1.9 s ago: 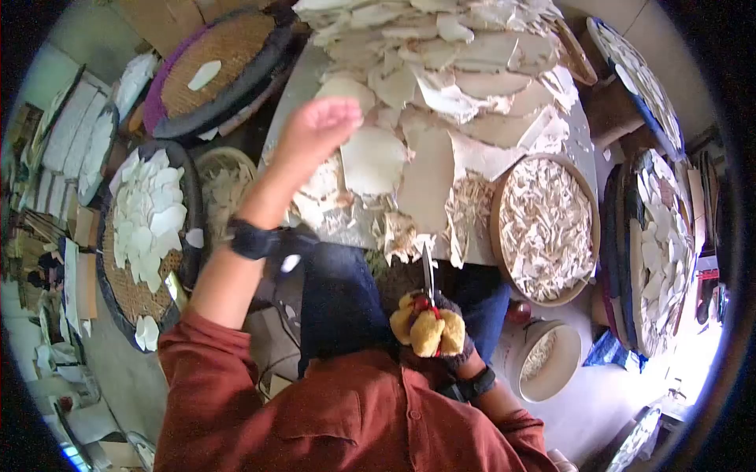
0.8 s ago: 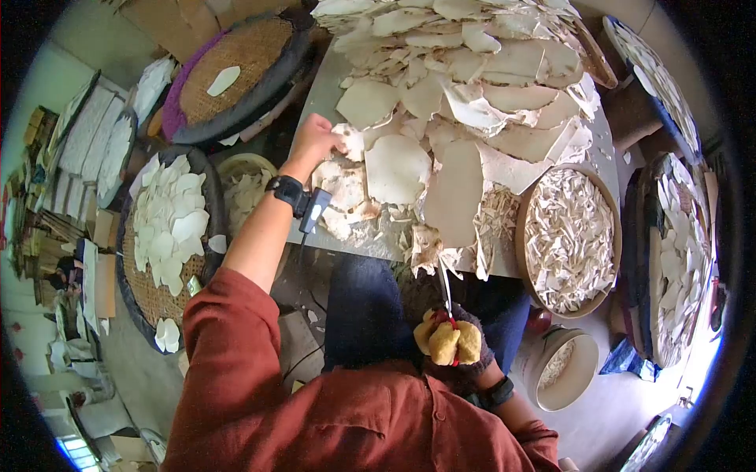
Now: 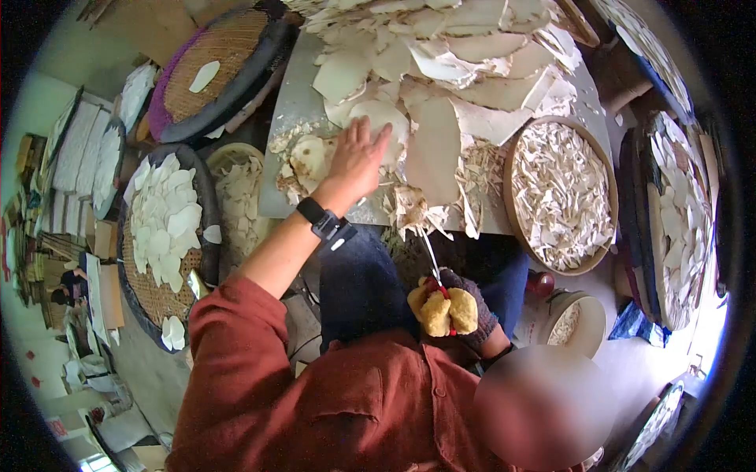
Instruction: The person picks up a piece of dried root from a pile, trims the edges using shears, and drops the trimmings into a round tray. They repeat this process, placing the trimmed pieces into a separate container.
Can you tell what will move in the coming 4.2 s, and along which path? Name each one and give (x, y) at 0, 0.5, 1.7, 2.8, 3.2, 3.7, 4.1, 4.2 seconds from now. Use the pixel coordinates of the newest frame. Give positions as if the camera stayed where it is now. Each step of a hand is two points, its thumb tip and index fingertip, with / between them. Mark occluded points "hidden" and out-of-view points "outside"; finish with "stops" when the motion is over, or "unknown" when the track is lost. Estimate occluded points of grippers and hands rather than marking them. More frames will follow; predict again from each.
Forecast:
shears with yellow padded handles: (441, 291) (458, 280) (519, 270) (506, 338) (534, 324) (528, 304) (511, 300) (511, 300)
round white root slice: (380, 127) (350, 134) (500, 206) (416, 117) stops
clump of root peelings: (408, 206) (408, 206) (408, 206) (408, 206) (408, 206) (438, 199) (415, 193) (417, 196)
left hand: (367, 158)/(385, 125) (330, 155)/(337, 147) (504, 229)/(485, 182) (527, 243)/(537, 232) (531, 245)/(529, 233) (464, 204)/(465, 171) (433, 203)/(436, 172) (431, 196)/(431, 165)
right hand: (437, 290)/(428, 287) (461, 272)/(454, 273) (495, 286)/(500, 266) (502, 329)/(491, 324) (517, 330)/(517, 307) (515, 305)/(510, 291) (498, 303)/(497, 296) (499, 303)/(497, 297)

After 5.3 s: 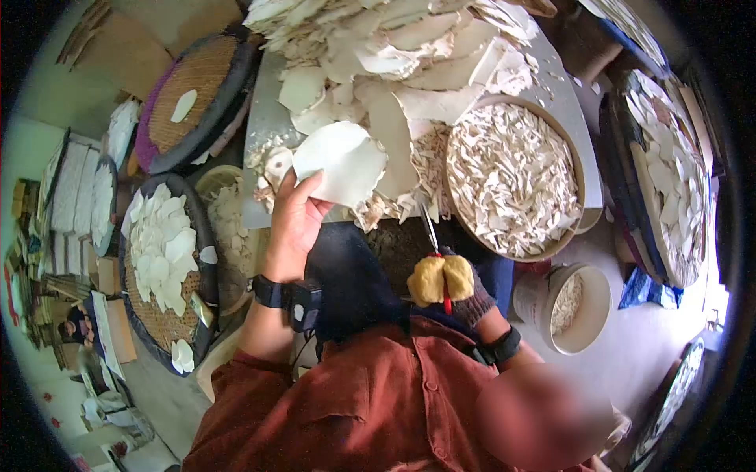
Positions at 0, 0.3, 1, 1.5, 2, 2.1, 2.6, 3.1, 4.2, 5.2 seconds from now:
shears with yellow padded handles: (438, 260) (440, 258) (430, 247) (428, 251) (422, 250) (417, 251) (416, 252) (417, 260) (416, 254) (411, 257)
round white root slice: (340, 163) (367, 174) (375, 201) (368, 202) (360, 202) (356, 201) (356, 202) (356, 204) (360, 219) (354, 229)
left hand: (316, 174)/(318, 158) (345, 193)/(346, 181) (376, 223)/(341, 191) (367, 218)/(341, 186) (348, 217)/(320, 190) (358, 216)/(324, 190) (355, 213)/(330, 178) (352, 215)/(334, 173) (349, 222)/(336, 191) (347, 220)/(354, 186)
right hand: (438, 270)/(430, 269) (444, 268)/(433, 261) (411, 284)/(409, 255) (411, 280)/(408, 258) (410, 265)/(400, 256) (407, 266)/(398, 258) (403, 289)/(402, 267) (406, 276)/(399, 269) (407, 267)/(400, 261) (417, 247)/(404, 254)

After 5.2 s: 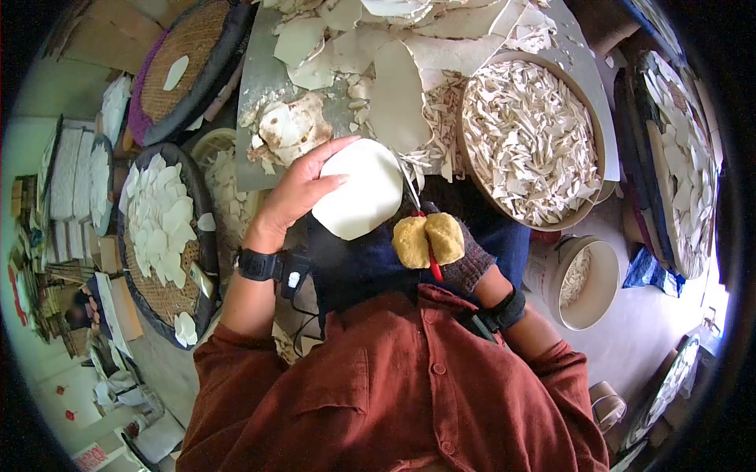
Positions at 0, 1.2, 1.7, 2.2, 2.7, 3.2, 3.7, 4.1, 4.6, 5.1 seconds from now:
shears with yellow padded handles: (422, 221) (428, 218) (422, 222) (418, 231) (413, 250) (423, 246) (443, 228) (428, 220) (427, 228) (433, 225)
round white root slice: (358, 189) (342, 166) (372, 184) (162, 59) (178, 64) stops
small white root chip: hidden hidden hidden hidden hidden (350, 62) (345, 83) (394, 179) (391, 170) (401, 179)
left hand: (350, 179)/(358, 141) (310, 178)/(313, 163) (337, 185)/(331, 151) (170, 102)/(177, 89) (351, 95)/(359, 73) (339, 76)/(340, 67) (337, 84)/(341, 80) (394, 179)/(391, 159) (386, 170)/(381, 155) (396, 178)/(394, 165)
right hand: (428, 210)/(414, 217) (436, 229)/(418, 226) (426, 236)/(406, 233) (415, 244)/(407, 234) (408, 260)/(403, 250) (422, 257)/(415, 249) (444, 220)/(433, 224) (439, 207)/(420, 212) (414, 251)/(408, 239) (423, 246)/(414, 235)

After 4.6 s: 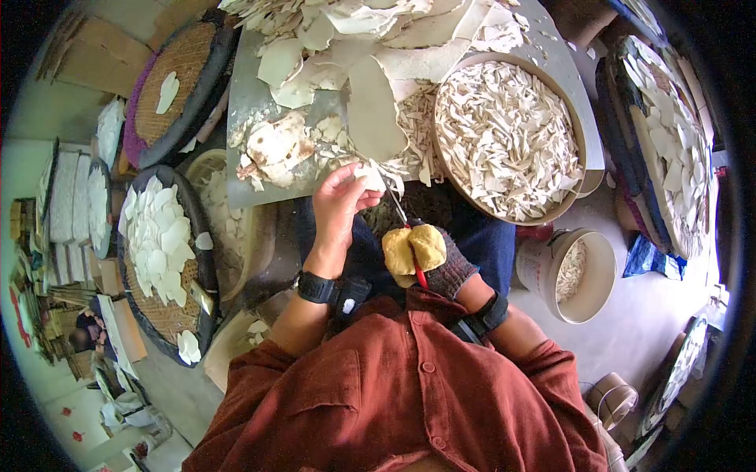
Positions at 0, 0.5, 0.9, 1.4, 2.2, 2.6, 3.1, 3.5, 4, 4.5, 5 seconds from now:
shears with yellow padded handles: (410, 232) (414, 228) (408, 233) (393, 256) (419, 247) (439, 212) (467, 218) (482, 222) (459, 223) (457, 223) (453, 230)
long white root slice: (374, 109) (374, 109) (374, 109) (374, 109) (305, 117) (366, 178) (392, 170) (390, 152) (371, 159) (393, 152) (387, 148)
left hand: (364, 178)/(359, 165) (374, 185)/(372, 173) (363, 183)/(364, 176) (304, 135)/(301, 115) (274, 141)/(281, 134) (340, 211)/(330, 183) (368, 180)/(355, 139) (346, 152)/(356, 143) (343, 164)/(323, 129) (371, 158)/(347, 126) (408, 162)/(382, 136)
right hand: (399, 255)/(393, 244) (405, 249)/(397, 239) (399, 260)/(397, 250) (392, 275)/(382, 263) (418, 240)/(410, 246) (449, 215)/(434, 209) (451, 241)/(448, 223) (475, 241)/(464, 232) (472, 228)/(460, 221) (453, 230)/(442, 221) (440, 243)/(431, 234)

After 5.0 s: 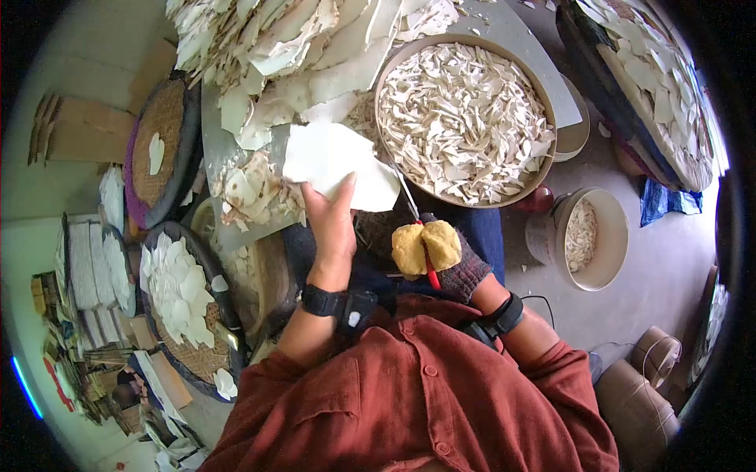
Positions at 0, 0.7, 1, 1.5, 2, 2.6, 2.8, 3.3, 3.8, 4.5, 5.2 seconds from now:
shears with yellow padded handles: (422, 230) (429, 237) (439, 236) (444, 240) (447, 229) (417, 222) (420, 221) (423, 219) stops
long white root slice: (340, 166) (355, 162) (341, 165) (371, 182) (346, 139) (357, 193) (358, 193) (364, 196) (366, 199) (362, 199) (342, 175)
left hand: (351, 178)/(325, 159) (364, 173)/(344, 147) (349, 185)/(352, 165) (371, 189)/(369, 181) (350, 169)/(349, 156) (351, 214)/(339, 183) (354, 214)/(336, 181) (359, 224)/(344, 182) (354, 225)/(342, 186) (352, 229)/(336, 190) (315, 199)/(285, 175)
right hand: (410, 246)/(401, 238) (434, 236)/(417, 237) (438, 257)/(428, 251) (450, 260)/(430, 243) (447, 250)/(434, 239) (412, 239)/(399, 224) (408, 252)/(402, 226) (407, 245)/(395, 236) (414, 239)/(402, 228) (410, 247)/(403, 230) (412, 248)/(405, 230)

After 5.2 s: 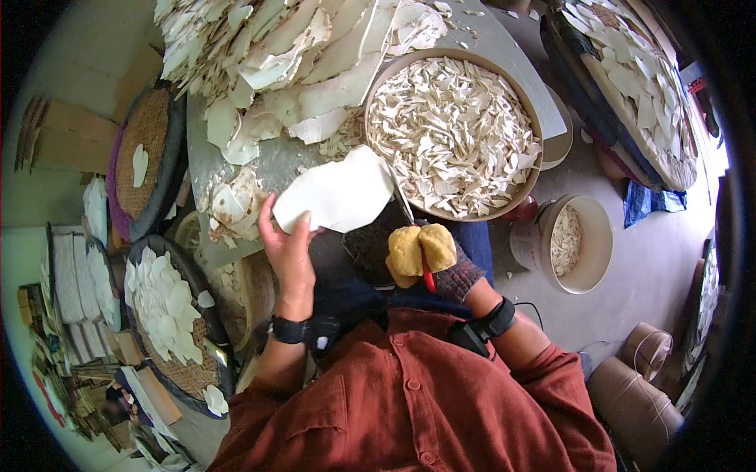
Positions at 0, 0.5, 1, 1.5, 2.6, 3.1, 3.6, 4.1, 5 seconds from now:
shears with yellow padded handles: (416, 232) (420, 233) (414, 229) (414, 233) (415, 234) (409, 232) (391, 233) (374, 237) (389, 291)
long white root slice: (334, 192) (342, 188) (341, 197) (338, 175) (356, 188) (352, 198) (320, 226) (294, 250) (122, 202)
left hand: (307, 216)/(275, 192) (324, 199)/(289, 175) (320, 200)/(287, 166) (324, 177)/(294, 154) (341, 185)/(314, 156) (343, 192)/(318, 159) (325, 212)/(310, 173) (305, 233)/(296, 190) (329, 184)/(337, 174)
right hand: (403, 262)/(395, 245) (407, 266)/(400, 248) (406, 251)/(402, 241) (410, 261)/(405, 247) (409, 250)/(396, 243) (397, 253)/(394, 247) (384, 261)/(377, 245) (365, 258)/(359, 252) (375, 297)/(368, 287)

